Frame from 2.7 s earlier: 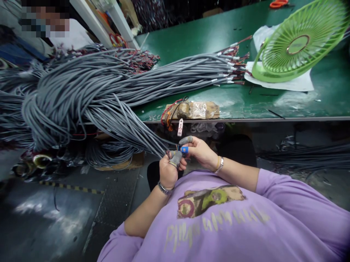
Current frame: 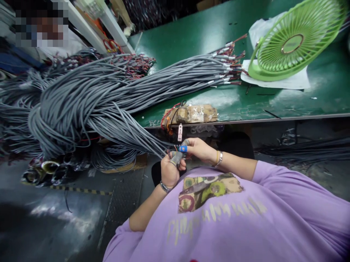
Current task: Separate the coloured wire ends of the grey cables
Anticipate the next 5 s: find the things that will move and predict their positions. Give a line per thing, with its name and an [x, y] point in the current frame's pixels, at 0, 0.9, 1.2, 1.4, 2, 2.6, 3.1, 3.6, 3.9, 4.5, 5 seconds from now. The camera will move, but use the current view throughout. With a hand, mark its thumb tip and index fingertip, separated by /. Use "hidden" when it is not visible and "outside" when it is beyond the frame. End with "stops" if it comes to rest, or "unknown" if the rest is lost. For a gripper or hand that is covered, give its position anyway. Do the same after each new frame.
left hand: [181, 152]/[181, 159] [180, 146]/[180, 152] [181, 146]/[181, 152] [182, 146]/[180, 153] [180, 147]/[180, 153] [179, 147]/[179, 152] [181, 146]/[180, 151] [179, 148]/[180, 154] [179, 148]/[179, 154] [182, 152]/[182, 159] [179, 151]/[180, 156]
right hand: [178, 149]/[183, 150] [182, 125]/[180, 136] [182, 120]/[177, 133] [183, 119]/[177, 132] [182, 126]/[181, 135] [183, 123]/[178, 136] [183, 120]/[177, 133] [180, 127]/[178, 134] [180, 132]/[181, 141] [181, 149]/[182, 149] [184, 128]/[182, 138]

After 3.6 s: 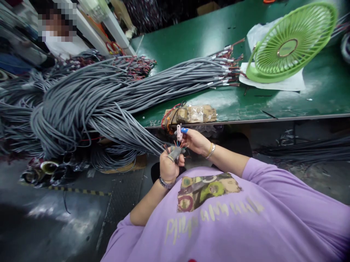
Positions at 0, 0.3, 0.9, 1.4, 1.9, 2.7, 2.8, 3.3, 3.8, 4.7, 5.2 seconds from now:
right hand: [180, 127]/[178, 134] [180, 132]/[181, 140] [181, 148]/[182, 148] [184, 128]/[182, 138] [182, 122]/[176, 134] [180, 126]/[177, 133] [181, 125]/[177, 134] [182, 120]/[175, 132] [182, 124]/[177, 133] [183, 120]/[177, 132] [182, 126]/[179, 133]

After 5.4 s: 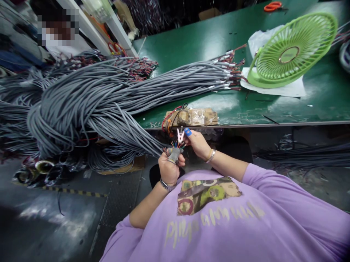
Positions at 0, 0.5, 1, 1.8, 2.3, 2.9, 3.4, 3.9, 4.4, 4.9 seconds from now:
left hand: [177, 149]/[178, 152] [178, 148]/[179, 152] [181, 155]/[182, 161] [184, 153]/[187, 159] [181, 154]/[185, 161] [177, 153]/[180, 158] [178, 154]/[181, 157] [177, 155]/[181, 158] [180, 148]/[185, 155] [182, 146]/[187, 152]
right hand: [185, 129]/[183, 139] [184, 124]/[178, 135] [183, 147]/[185, 151] [186, 151]/[187, 151] [179, 151]/[184, 151] [179, 150]/[183, 150] [178, 150]/[183, 150] [184, 147]/[186, 149] [181, 124]/[177, 136] [184, 121]/[177, 134]

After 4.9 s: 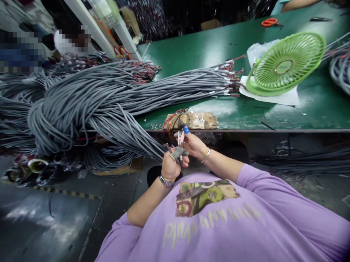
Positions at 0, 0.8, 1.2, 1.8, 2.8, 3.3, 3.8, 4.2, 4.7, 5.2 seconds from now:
left hand: [182, 148]/[186, 154] [184, 155]/[186, 164] [184, 156]/[187, 165] [182, 156]/[185, 163] [182, 147]/[185, 153] [181, 148]/[184, 153] [179, 153]/[182, 157] [179, 154]/[182, 160] [179, 149]/[183, 154] [180, 148]/[184, 152]
right hand: [184, 124]/[178, 136] [187, 145]/[186, 149] [185, 149]/[186, 150] [183, 148]/[184, 150] [185, 125]/[180, 138] [184, 126]/[179, 137] [181, 140]/[179, 147] [179, 153]/[183, 152] [187, 127]/[181, 139] [184, 125]/[178, 136]

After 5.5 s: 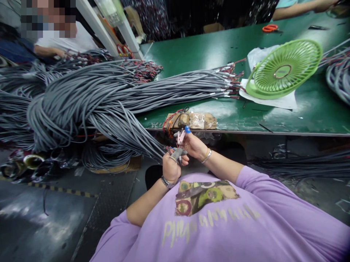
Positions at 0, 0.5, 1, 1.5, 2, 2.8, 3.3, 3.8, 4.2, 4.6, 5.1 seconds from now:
left hand: [180, 148]/[184, 154] [179, 149]/[183, 154] [180, 148]/[182, 154] [177, 153]/[179, 156] [183, 157]/[186, 164] [181, 147]/[183, 152] [181, 149]/[183, 154] [181, 153]/[184, 160] [178, 154]/[182, 159] [176, 152]/[180, 156] [180, 146]/[183, 151]
right hand: [186, 124]/[178, 136] [182, 128]/[177, 136] [182, 127]/[178, 135] [186, 133]/[181, 144] [180, 154]/[183, 155] [184, 127]/[178, 139] [188, 129]/[181, 142] [182, 152]/[184, 152] [180, 151]/[182, 152] [184, 143]/[186, 147] [185, 128]/[182, 140]

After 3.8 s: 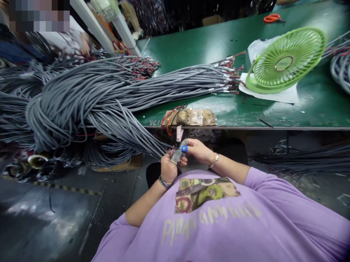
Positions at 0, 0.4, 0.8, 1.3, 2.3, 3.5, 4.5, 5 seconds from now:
left hand: [180, 150]/[183, 157] [176, 151]/[181, 156] [174, 149]/[179, 153] [178, 143]/[182, 149] [178, 147]/[182, 152] [177, 145]/[181, 149] [177, 145]/[179, 149] [175, 151]/[180, 154]
right hand: [180, 149]/[183, 150] [178, 148]/[181, 149] [182, 140]/[184, 144] [183, 125]/[181, 138] [184, 123]/[175, 135] [185, 121]/[175, 133] [181, 123]/[176, 133] [191, 125]/[187, 135]

